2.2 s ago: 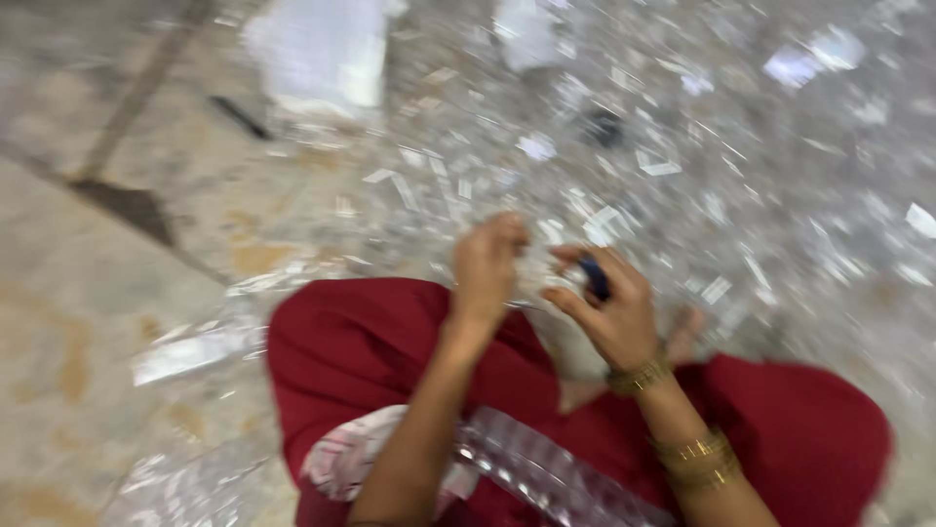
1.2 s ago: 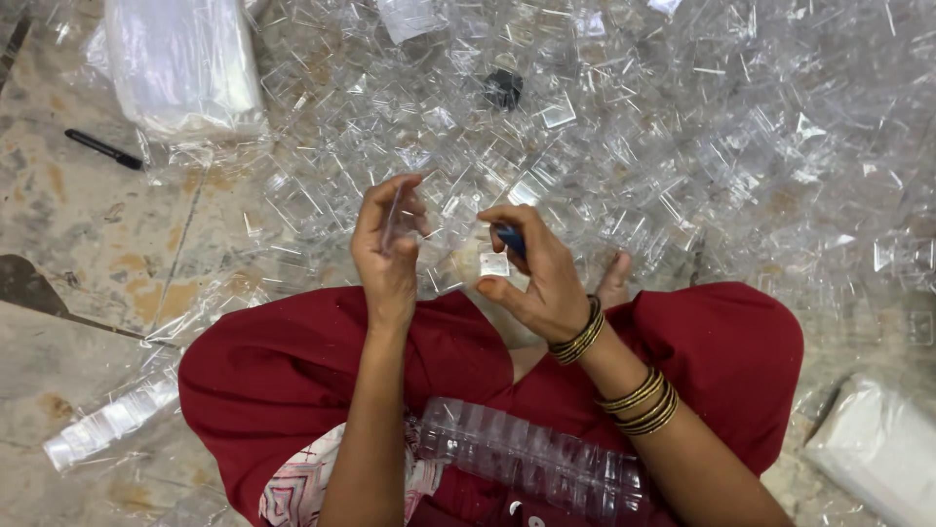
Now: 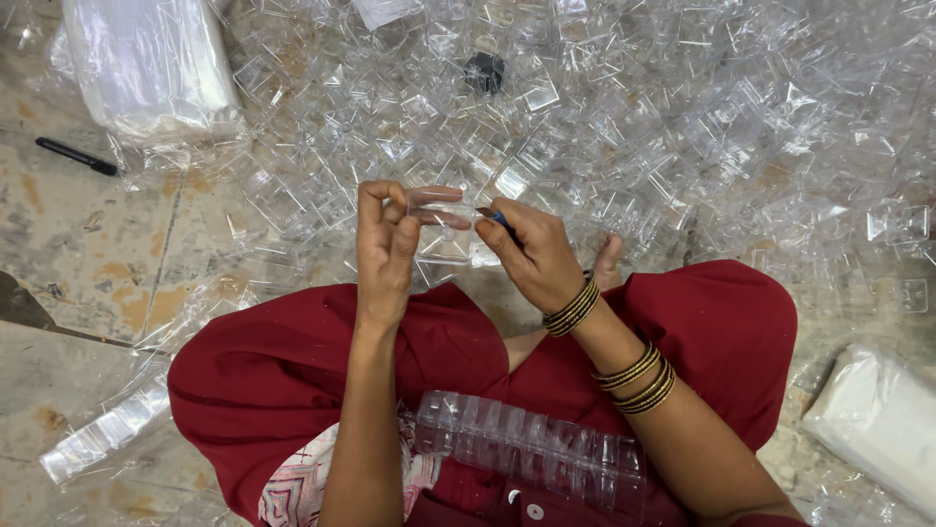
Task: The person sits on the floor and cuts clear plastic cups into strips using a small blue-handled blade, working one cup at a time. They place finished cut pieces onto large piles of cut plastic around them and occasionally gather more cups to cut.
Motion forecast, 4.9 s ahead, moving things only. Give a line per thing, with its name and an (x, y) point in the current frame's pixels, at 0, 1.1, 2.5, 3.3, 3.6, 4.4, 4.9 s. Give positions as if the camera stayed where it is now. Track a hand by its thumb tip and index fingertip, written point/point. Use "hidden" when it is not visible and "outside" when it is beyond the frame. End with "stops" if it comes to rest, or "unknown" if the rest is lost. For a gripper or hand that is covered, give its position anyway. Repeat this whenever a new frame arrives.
blue-handled cutter: (499, 220) (351, 271) (337, 319) (372, 327) (378, 331) (361, 329) (352, 350)
small clear plastic cup: (437, 220) (247, 282) (240, 303) (323, 304) (312, 319) (289, 322) (271, 332)
left hand: (405, 222)/(410, 198) (223, 291)/(233, 219) (181, 298)/(225, 258) (322, 309)/(319, 271) (337, 319)/(332, 274) (236, 314)/(285, 264) (220, 328)/(269, 274)
right hand: (480, 224)/(496, 234) (311, 300)/(329, 270) (304, 341)/(305, 298) (337, 360)/(391, 339) (346, 358)/(400, 343) (323, 360)/(361, 343) (321, 358)/(336, 360)

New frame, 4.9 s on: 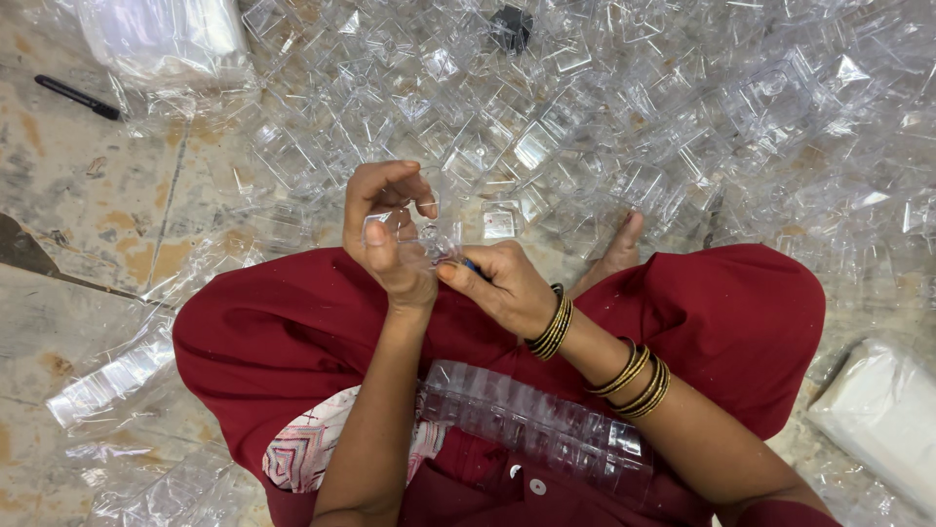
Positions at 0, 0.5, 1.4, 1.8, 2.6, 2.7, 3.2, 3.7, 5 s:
blue-handled cutter: (474, 268) (488, 243) (524, 212) (541, 199) (537, 197) (540, 196) (540, 219) (525, 222) (522, 238)
small clear plastic cup: (415, 231) (432, 209) (476, 205) (467, 211) (476, 206) (476, 203) (461, 197) (465, 202) (505, 193)
left hand: (372, 217)/(410, 167) (387, 195)/(418, 148) (444, 175)/(460, 144) (440, 221)/(477, 199) (458, 207)/(468, 218) (456, 200)/(469, 216) (441, 202)/(444, 216) (438, 183)/(461, 154) (496, 192)/(494, 139)
right hand: (446, 271)/(449, 278) (459, 249)/(475, 258) (487, 229)/(496, 182) (508, 204)/(516, 201) (482, 222)/(509, 192) (482, 221)/(512, 196) (507, 194)/(505, 203) (480, 227)/(493, 202) (488, 263)/(530, 260)

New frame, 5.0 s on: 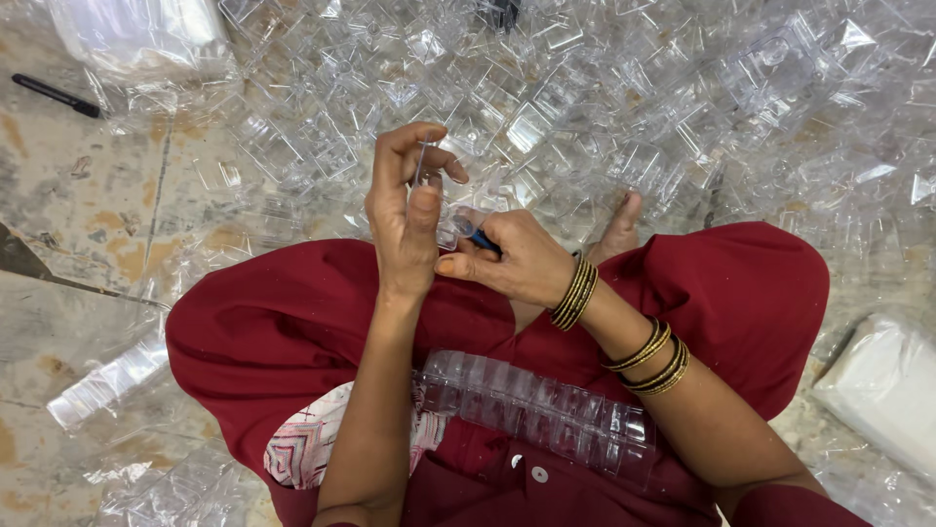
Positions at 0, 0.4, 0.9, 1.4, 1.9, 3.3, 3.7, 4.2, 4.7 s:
blue-handled cutter: (480, 239) (473, 250) (483, 231) (483, 231) (483, 238) (511, 188) (523, 189) (507, 195) (499, 190)
small clear plastic cup: (445, 193) (423, 212) (413, 199) (416, 190) (420, 190) (392, 213) (412, 205) (430, 198) (406, 200)
left hand: (425, 194)/(434, 132) (425, 212)/(422, 147) (343, 210)/(386, 137) (357, 216)/(389, 132) (367, 214)/(390, 131) (373, 198)/(404, 212) (400, 209)/(411, 197) (416, 221)/(426, 182) (392, 212)/(399, 177)
right hand: (441, 269)/(492, 261) (432, 264)/(455, 272) (436, 265)/(478, 250) (447, 246)/(466, 241) (445, 245)/(466, 245) (445, 203)/(452, 197) (444, 212)/(467, 146) (444, 216)/(447, 185) (471, 223)/(467, 204)

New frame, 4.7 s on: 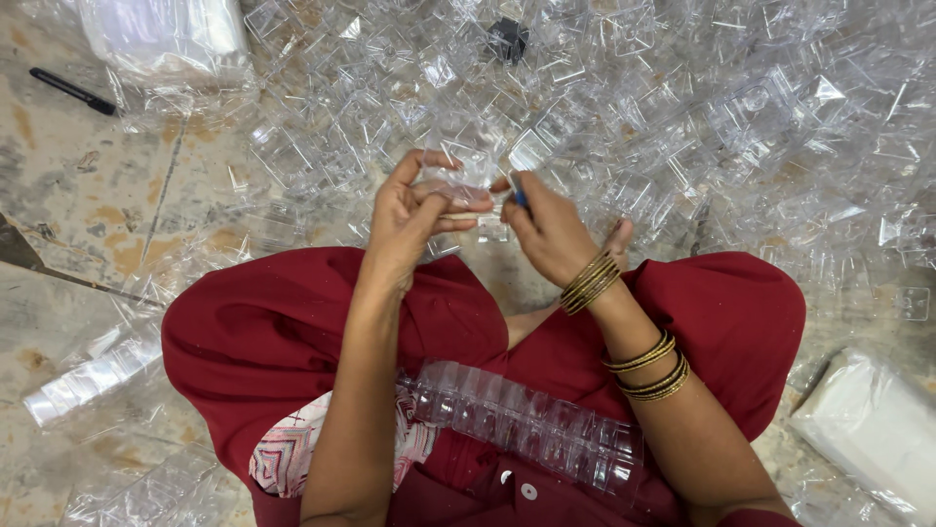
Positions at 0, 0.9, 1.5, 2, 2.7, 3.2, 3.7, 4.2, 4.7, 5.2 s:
blue-handled cutter: (519, 195) (537, 309) stops
small clear plastic cup: (458, 184) (505, 224) (759, 347) outside hidden hidden hidden hidden hidden hidden
long stack of nested clear plastic cups: (526, 425) (526, 425) (526, 425) (535, 451) (604, 342) (518, 373) (533, 376) (524, 375) (513, 403) (508, 409)
clear plastic bag with stacked cups: (102, 360) (102, 360) (102, 360) (102, 360) (102, 360) (102, 360) (216, 307) (210, 304) (331, 281) (330, 311)
left hand: (445, 194)/(454, 163) (526, 254)/(504, 203) (542, 483)/(536, 411) (490, 521)/(515, 456) outside outside (216, 357)/(188, 343) (28, 478)/(52, 468) outside outside
right hand: (508, 213)/(503, 197) (573, 196)/(514, 193) (744, 386)/(791, 315) outside outside/(661, 464) outside/(456, 469) outside/(470, 479) outside/(497, 424) outside/(490, 494) outside/(502, 482)

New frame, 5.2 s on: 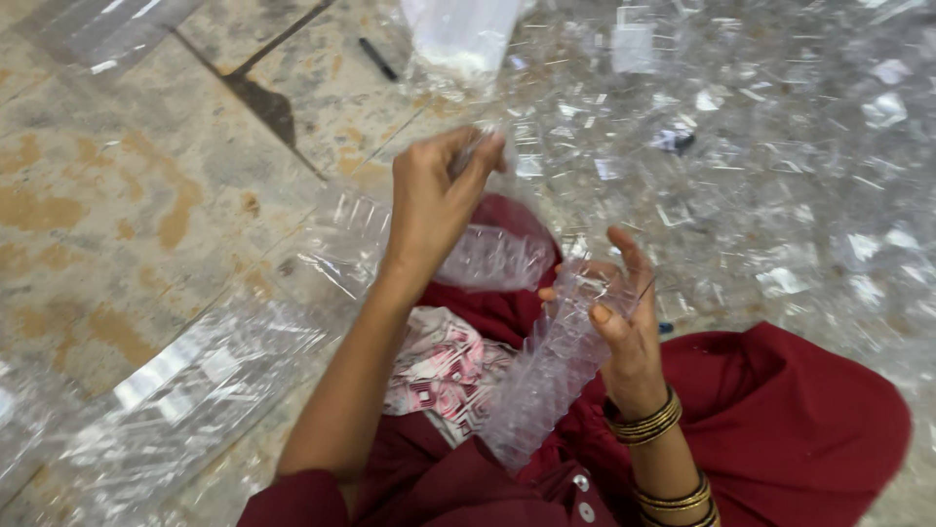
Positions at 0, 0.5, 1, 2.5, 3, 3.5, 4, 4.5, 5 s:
long stack of nested clear plastic cups: (556, 363) (611, 392) (548, 362) (480, 326) (437, 268) (365, 250) (348, 247) (333, 231) (297, 205)
clear plastic bag with stacked cups: (439, 242) (567, 204) (522, 187) (383, 240) (364, 261) (388, 230) (375, 237) (340, 223) (292, 198)
left hand: (500, 139)/(495, 167) (707, 240)/(689, 240) (621, 254)/(631, 241) (423, 198)/(416, 192) (414, 222)/(419, 203) (455, 221)/(457, 197) (412, 202)/(403, 169) (403, 185)/(408, 171) (376, 177)/(376, 171)
right hand: (599, 312)/(616, 230) (686, 340)/(688, 289) (584, 289)/(583, 263) (522, 386)/(536, 318) (485, 310)/(498, 225) (458, 278)/(454, 232) (484, 284)/(486, 254) (372, 277)/(359, 257) (520, 287)/(505, 271)

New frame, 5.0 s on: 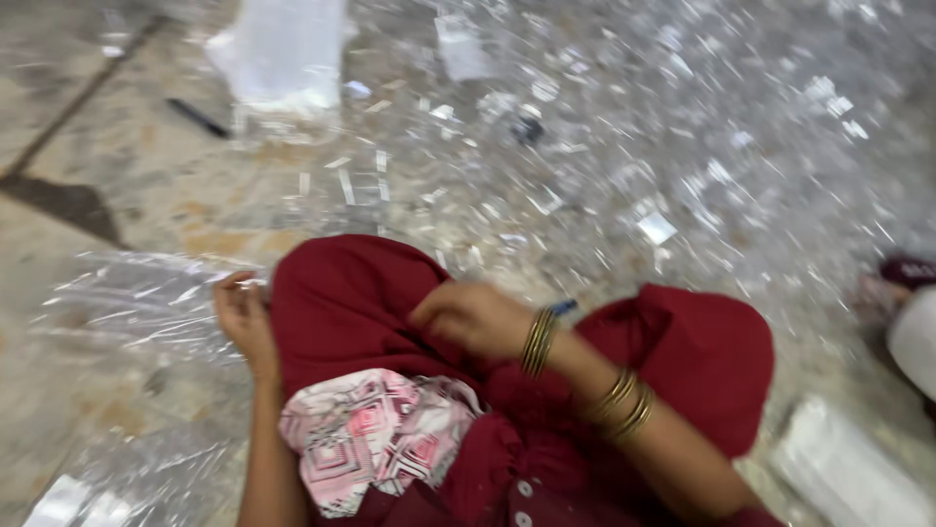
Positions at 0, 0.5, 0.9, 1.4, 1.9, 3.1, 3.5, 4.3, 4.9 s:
blue-handled cutter: (560, 309) (560, 309) (560, 309) (472, 196) (465, 212) (511, 177) (403, 95) (545, 164) (547, 156)
clear plastic bag with stacked cups: (151, 305) (166, 286) stops
left hand: (247, 259)/(243, 252) (260, 133)/(223, 115) (330, 141)/(305, 132) (318, 126)/(314, 119) (377, 198)/(350, 208) (357, 137)/(360, 132) (351, 134)/(357, 129) (480, 138)/(495, 128) (492, 146)/(502, 144)
right hand: (441, 327)/(420, 316) (535, 289)/(535, 290) (530, 266)/(525, 262) (475, 208)/(481, 204) (465, 222)/(452, 202) (496, 181)/(503, 182) (412, 106)/(404, 86) (530, 177)/(515, 199) (534, 168)/(530, 165)

